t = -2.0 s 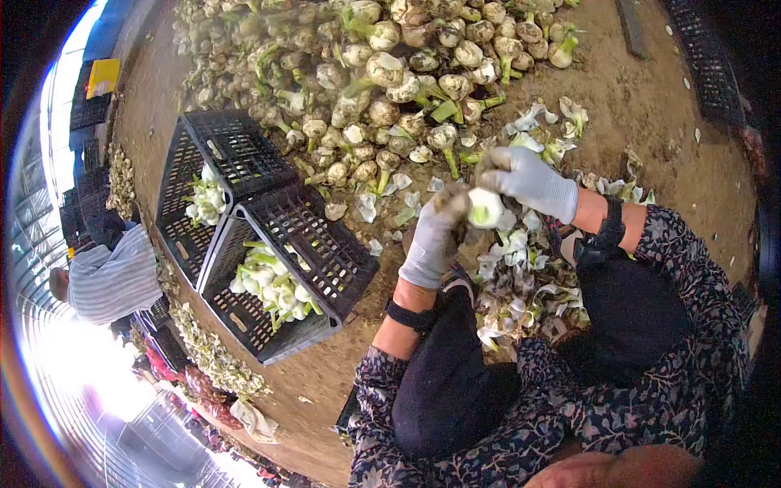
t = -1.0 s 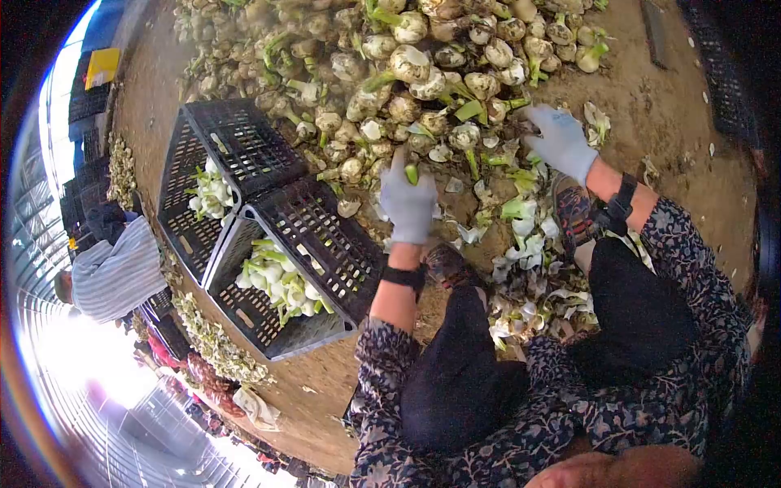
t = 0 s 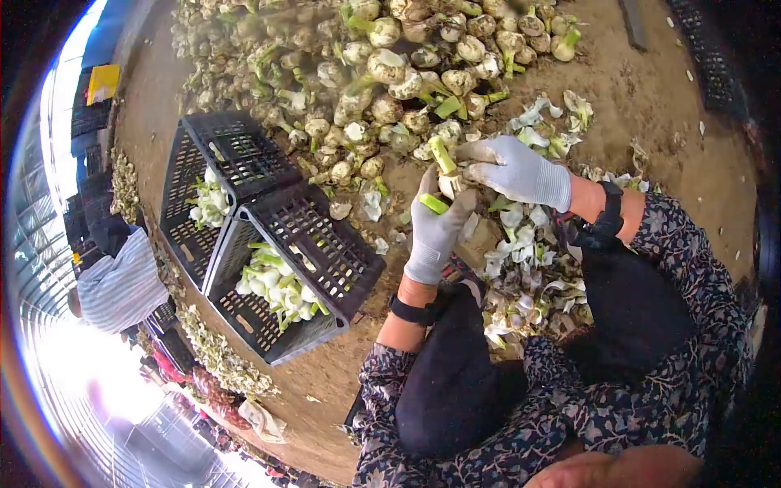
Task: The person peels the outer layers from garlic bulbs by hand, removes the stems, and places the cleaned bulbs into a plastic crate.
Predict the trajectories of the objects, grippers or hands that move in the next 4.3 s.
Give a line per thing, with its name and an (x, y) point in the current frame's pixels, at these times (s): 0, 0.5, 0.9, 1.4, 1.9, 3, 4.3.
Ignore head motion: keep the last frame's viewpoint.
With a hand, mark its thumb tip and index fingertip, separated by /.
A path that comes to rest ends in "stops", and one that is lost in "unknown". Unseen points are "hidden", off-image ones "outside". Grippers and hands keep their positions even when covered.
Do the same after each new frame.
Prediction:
white garlic bulb with green stem: (438, 211) (436, 212) (449, 245) (463, 213) (444, 217) (412, 212) hidden
garlic bulb with long green stem: (453, 184) (448, 183) (457, 199) (436, 163) (442, 175) stops
left hand: (468, 189)/(451, 162) (467, 189)/(447, 170) (432, 194)/(461, 188) (416, 164)/(453, 158) (408, 165)/(453, 166) (430, 187)/(409, 159) (449, 185)/(432, 178)
right hand: (468, 170)/(453, 158) (486, 156)/(465, 140) (462, 174)/(451, 167) (456, 148)/(446, 141) (460, 155)/(450, 152) (514, 176)/(492, 155) (464, 174)/(475, 163)

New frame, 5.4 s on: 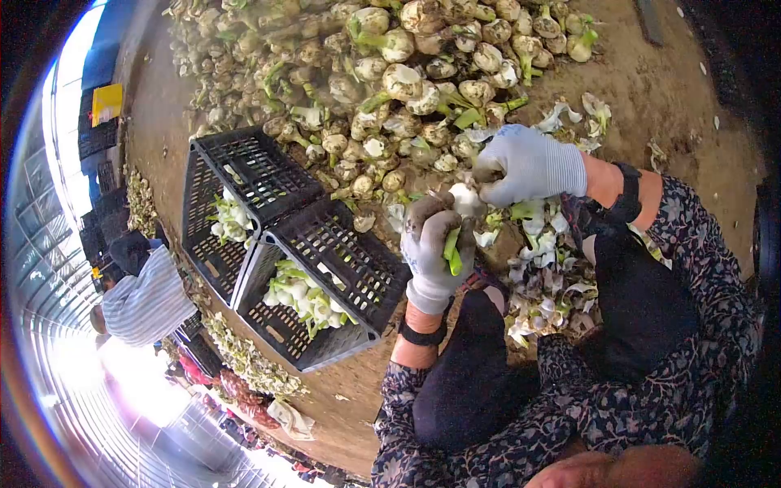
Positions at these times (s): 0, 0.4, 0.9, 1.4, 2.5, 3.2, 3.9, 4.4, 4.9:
garlic bulb with long green stem: (464, 199) (483, 208) (220, 236) hidden hidden hidden hidden hidden hidden
small garlic bulb with green stem: (362, 187) (362, 187) (362, 187) hidden (467, 211) (457, 223) (445, 220) (456, 232) (474, 236)
left hand: (466, 218)/(455, 213) (470, 229)/(457, 225) (203, 254)/(212, 239) (367, 190)/(342, 190) (479, 218)/(446, 184) (419, 228)/(456, 203) (433, 224)/(444, 197) (434, 240)/(449, 211) (463, 233)/(470, 212)
right hand: (488, 193)/(494, 178) (482, 176)/(488, 169) (504, 208)/(505, 203) (501, 187)/(509, 174) (483, 202)/(470, 192) (469, 204)/(463, 198) (472, 218)/(458, 204) (504, 187)/(483, 173) (490, 227)/(492, 212)

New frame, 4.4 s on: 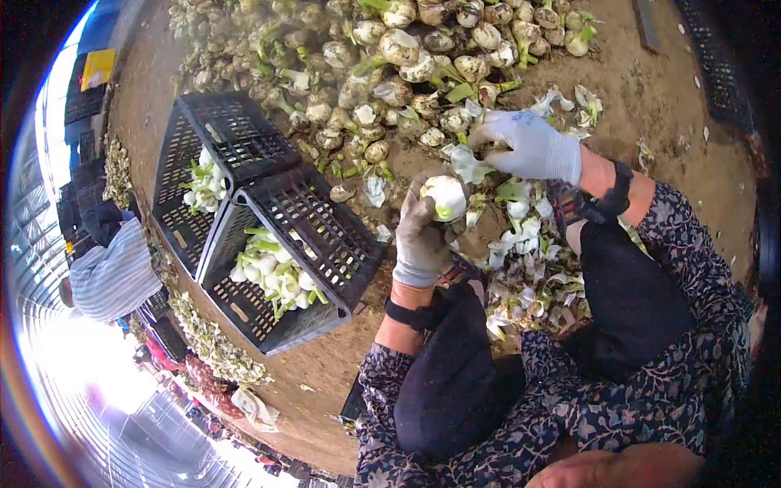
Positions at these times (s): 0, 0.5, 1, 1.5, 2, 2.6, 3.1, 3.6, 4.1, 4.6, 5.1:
small garlic bulb with green stem: (443, 198) (463, 202) (439, 184) (429, 192) (433, 167) (447, 156) (459, 169) (456, 192) (383, 181) (394, 174) (471, 213)
garlic bulb with thin pale stem: (377, 151) (377, 151) (377, 151) (377, 151) (377, 151) (377, 151) (377, 151) (377, 151) (377, 151) (391, 142) (463, 166)
left hand: (421, 199)/(437, 174) (453, 193)/(460, 176) (409, 198)/(412, 161) (406, 182)/(427, 176) (425, 179)/(420, 159) (456, 178)/(439, 135) (467, 187)/(453, 150) (437, 181)/(439, 169) (362, 172)/(367, 157) (371, 145)/(387, 143) (466, 174)/(465, 159)
right hand: (496, 156)/(475, 141) (482, 191)/(484, 178) (466, 181)/(476, 173) (480, 204)/(479, 196) (458, 175)/(461, 157) (464, 163)/(476, 161) (469, 169)/(481, 167) (483, 198)/(484, 184) (525, 223)/(523, 216) (489, 189)/(471, 177) (483, 148)/(467, 139)

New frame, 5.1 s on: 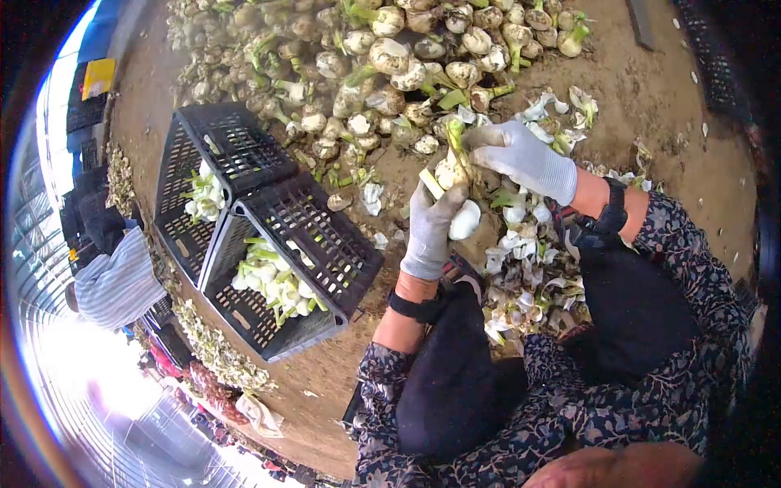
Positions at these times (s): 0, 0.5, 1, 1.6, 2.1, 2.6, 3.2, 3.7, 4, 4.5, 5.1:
small garlic bulb with green stem: (463, 221) (463, 227) (462, 236) (446, 213) (448, 221) (455, 229) (441, 231) (441, 228) (444, 227) (452, 232) (469, 243)
garlic bulb with thin pale stem: (453, 174) (456, 191) (454, 199) (432, 171) (452, 178) (460, 188) (478, 190) (472, 191) (477, 187) (468, 202) (462, 190)
left hand: (456, 182)/(455, 167) (462, 195)/(449, 172) (457, 203)/(430, 166) (415, 168)/(435, 162) (434, 189)/(444, 168) (455, 201)/(457, 177) (460, 202)/(456, 188) (432, 197)/(439, 190) (451, 203)/(447, 190) (439, 197)/(441, 192) (470, 201)/(460, 176)
right hand: (473, 156)/(457, 147) (485, 170)/(469, 166) (455, 178)/(452, 170) (449, 170)/(440, 163) (469, 119)/(470, 108) (487, 107)/(487, 105) (494, 207)/(468, 173) (494, 206)/(468, 177) (494, 201)/(475, 171) (490, 211)/(466, 183) (485, 192)/(462, 174)

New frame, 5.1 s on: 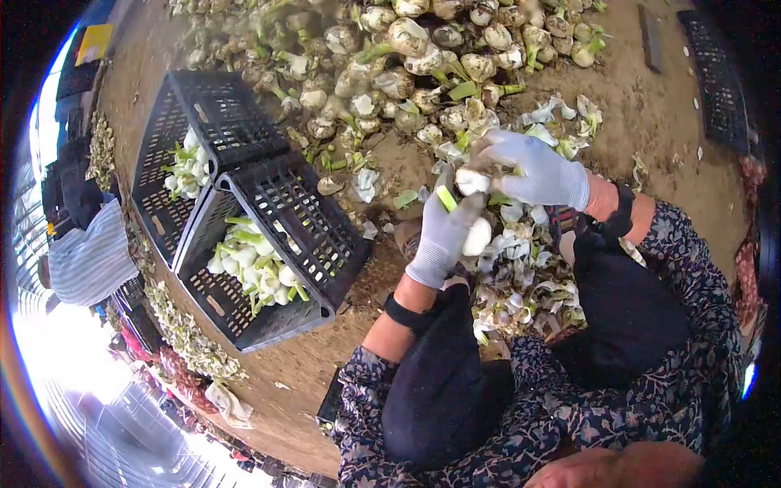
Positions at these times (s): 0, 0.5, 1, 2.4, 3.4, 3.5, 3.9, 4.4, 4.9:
small garlic bulb with green stem: (475, 237) (456, 210) (457, 207) hidden hidden hidden hidden hidden hidden
garlic bulb with thin pale stem: (472, 182) (469, 177) (450, 165) hidden hidden hidden hidden hidden hidden
brown-skinned garlic bulb: (330, 185) (330, 185) (330, 185) hidden (465, 177) (465, 177) (453, 181) (443, 173) (447, 178)
left hand: (480, 193)/(469, 168) (483, 194)/(462, 160) (460, 178)/(432, 144) (348, 182)/(322, 170) (474, 190)/(456, 139) (480, 188)/(459, 139) (468, 187)/(443, 142) (406, 154)/(451, 146) (424, 163)/(446, 158)
right hand: (498, 185)/(476, 164) (478, 149)/(475, 146) (491, 99)/(487, 93) (511, 183)/(506, 164) (488, 158)/(488, 160) (489, 158)/(489, 157) (515, 140)/(496, 125) (479, 159)/(464, 142) (493, 177)/(472, 162)

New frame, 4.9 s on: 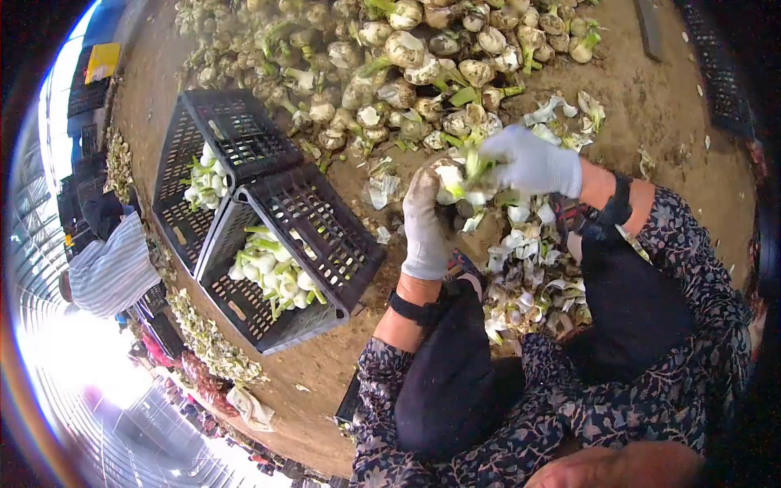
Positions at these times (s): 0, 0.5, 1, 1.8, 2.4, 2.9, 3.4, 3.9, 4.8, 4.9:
brown-skinned garlic bulb: (449, 183) (458, 191) (466, 203) (466, 181) (434, 199) hidden hidden hidden (443, 199) (447, 202)
left hand: (423, 171)/(446, 165) (431, 178)/(454, 172) (446, 176)/(465, 189) (429, 170)/(454, 157) (426, 185)/(430, 159) (457, 144)/(450, 119) (466, 195)/(454, 161) (445, 203)/(444, 173) (470, 182)/(442, 154) (472, 187)/(437, 158)
right hand: (490, 180)/(470, 168) (494, 179)/(478, 155) (487, 185)/(493, 170) (489, 161)/(484, 168) (523, 130)/(499, 134) (536, 201)/(523, 182) (509, 179)/(495, 157) (514, 182)/(499, 175) (469, 156)/(485, 164) (471, 164)/(489, 171)

